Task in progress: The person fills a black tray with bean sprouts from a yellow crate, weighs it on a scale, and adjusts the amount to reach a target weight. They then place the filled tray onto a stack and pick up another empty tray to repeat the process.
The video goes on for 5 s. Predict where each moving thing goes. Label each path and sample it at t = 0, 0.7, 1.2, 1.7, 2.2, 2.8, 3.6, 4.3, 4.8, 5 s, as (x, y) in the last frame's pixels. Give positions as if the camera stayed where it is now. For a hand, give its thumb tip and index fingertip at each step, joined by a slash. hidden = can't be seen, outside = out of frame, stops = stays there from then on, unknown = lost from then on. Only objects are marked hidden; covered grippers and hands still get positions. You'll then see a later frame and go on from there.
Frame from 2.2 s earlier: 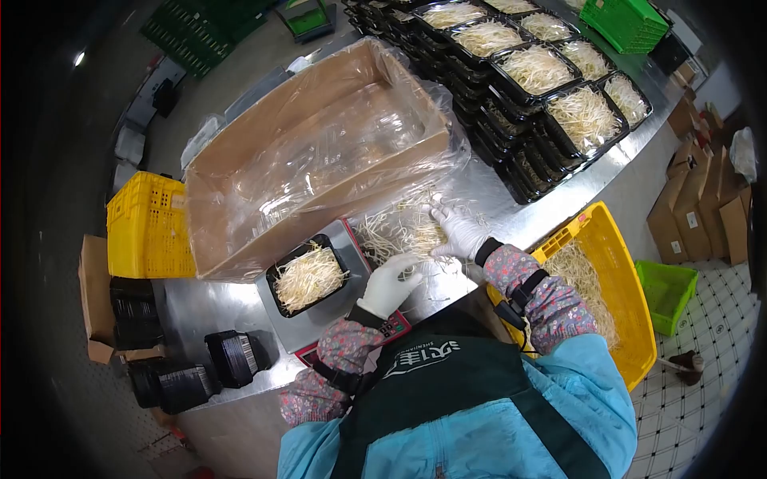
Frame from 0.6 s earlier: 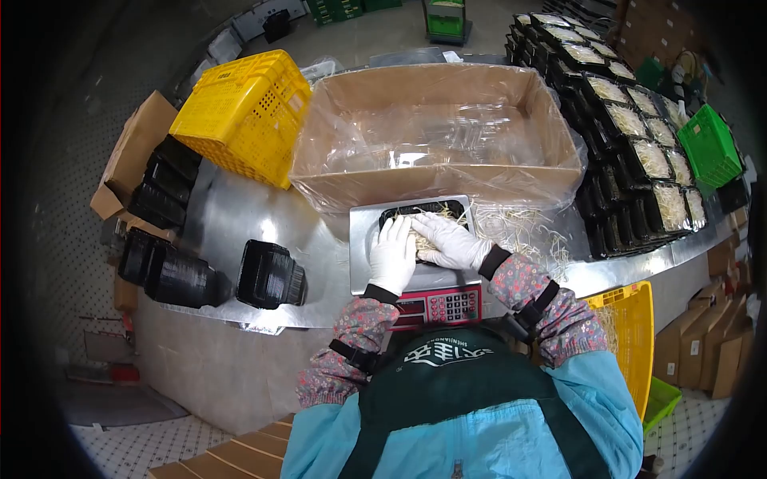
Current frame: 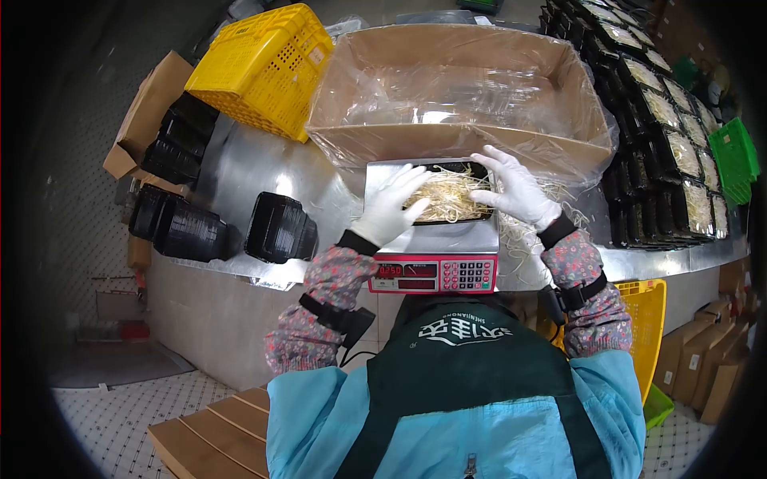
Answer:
clear plastic lid: hidden hidden hidden hidden hidden hidden (444, 113) (442, 177) (398, 177) (447, 196)
left hand: (425, 202)/(426, 176) (447, 198)/(449, 175) (437, 192)/(435, 177) (437, 194)/(439, 181) (407, 176)/(405, 152) (461, 203)/(460, 178) (368, 221)/(358, 197) (361, 170)/(353, 154) (346, 194)/(341, 183) (408, 211)/(400, 193)
right hand: (473, 200)/(478, 155) (466, 207)/(470, 172) (522, 177)/(524, 174) (463, 193)/(465, 181) (532, 183)/(537, 170) (451, 173)/(459, 160) (455, 118)/(456, 111) (508, 186)/(510, 179) (544, 199)/(548, 179) (501, 197)/(510, 154)

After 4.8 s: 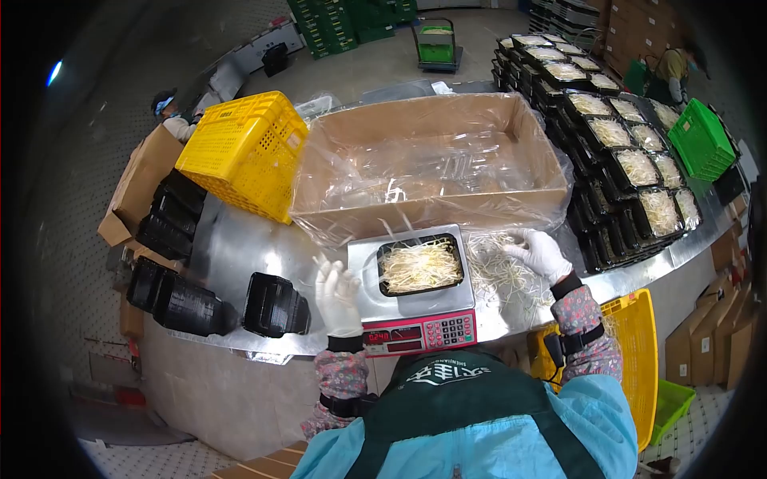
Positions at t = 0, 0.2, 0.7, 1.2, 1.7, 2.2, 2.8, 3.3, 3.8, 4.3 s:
black tray of bean sprouts: (419, 266) (419, 266) (417, 266) (417, 268) (392, 262) (385, 258) hidden hidden hidden hidden
clear plastic lid: (374, 254) (417, 266) (417, 264) (417, 267) (392, 261) (388, 257) hidden hidden hidden hidden
stacked block of lidded sprout trays: (641, 198) (641, 198) (641, 198) (641, 198) (641, 198) (641, 198) (641, 198) (641, 198) (645, 199) (664, 202)
left hand: (330, 273)/(325, 264) (385, 282)/(377, 268) (379, 253)/(380, 250) (382, 268)/(379, 262) (360, 282)/(356, 280) (418, 266)/(414, 232) (533, 219)/(532, 188) (584, 193)/(570, 208) (600, 194)/(598, 210) (628, 190)/(620, 204)
right hand: (506, 251)/(508, 232) (462, 259)/(465, 220) (444, 238)/(448, 234) (446, 247)/(454, 251) (421, 277)/(433, 278) (394, 248)/(402, 226) (577, 245)/(577, 256) (608, 258)/(600, 273) (617, 255)/(616, 259) (640, 248)/(634, 254)

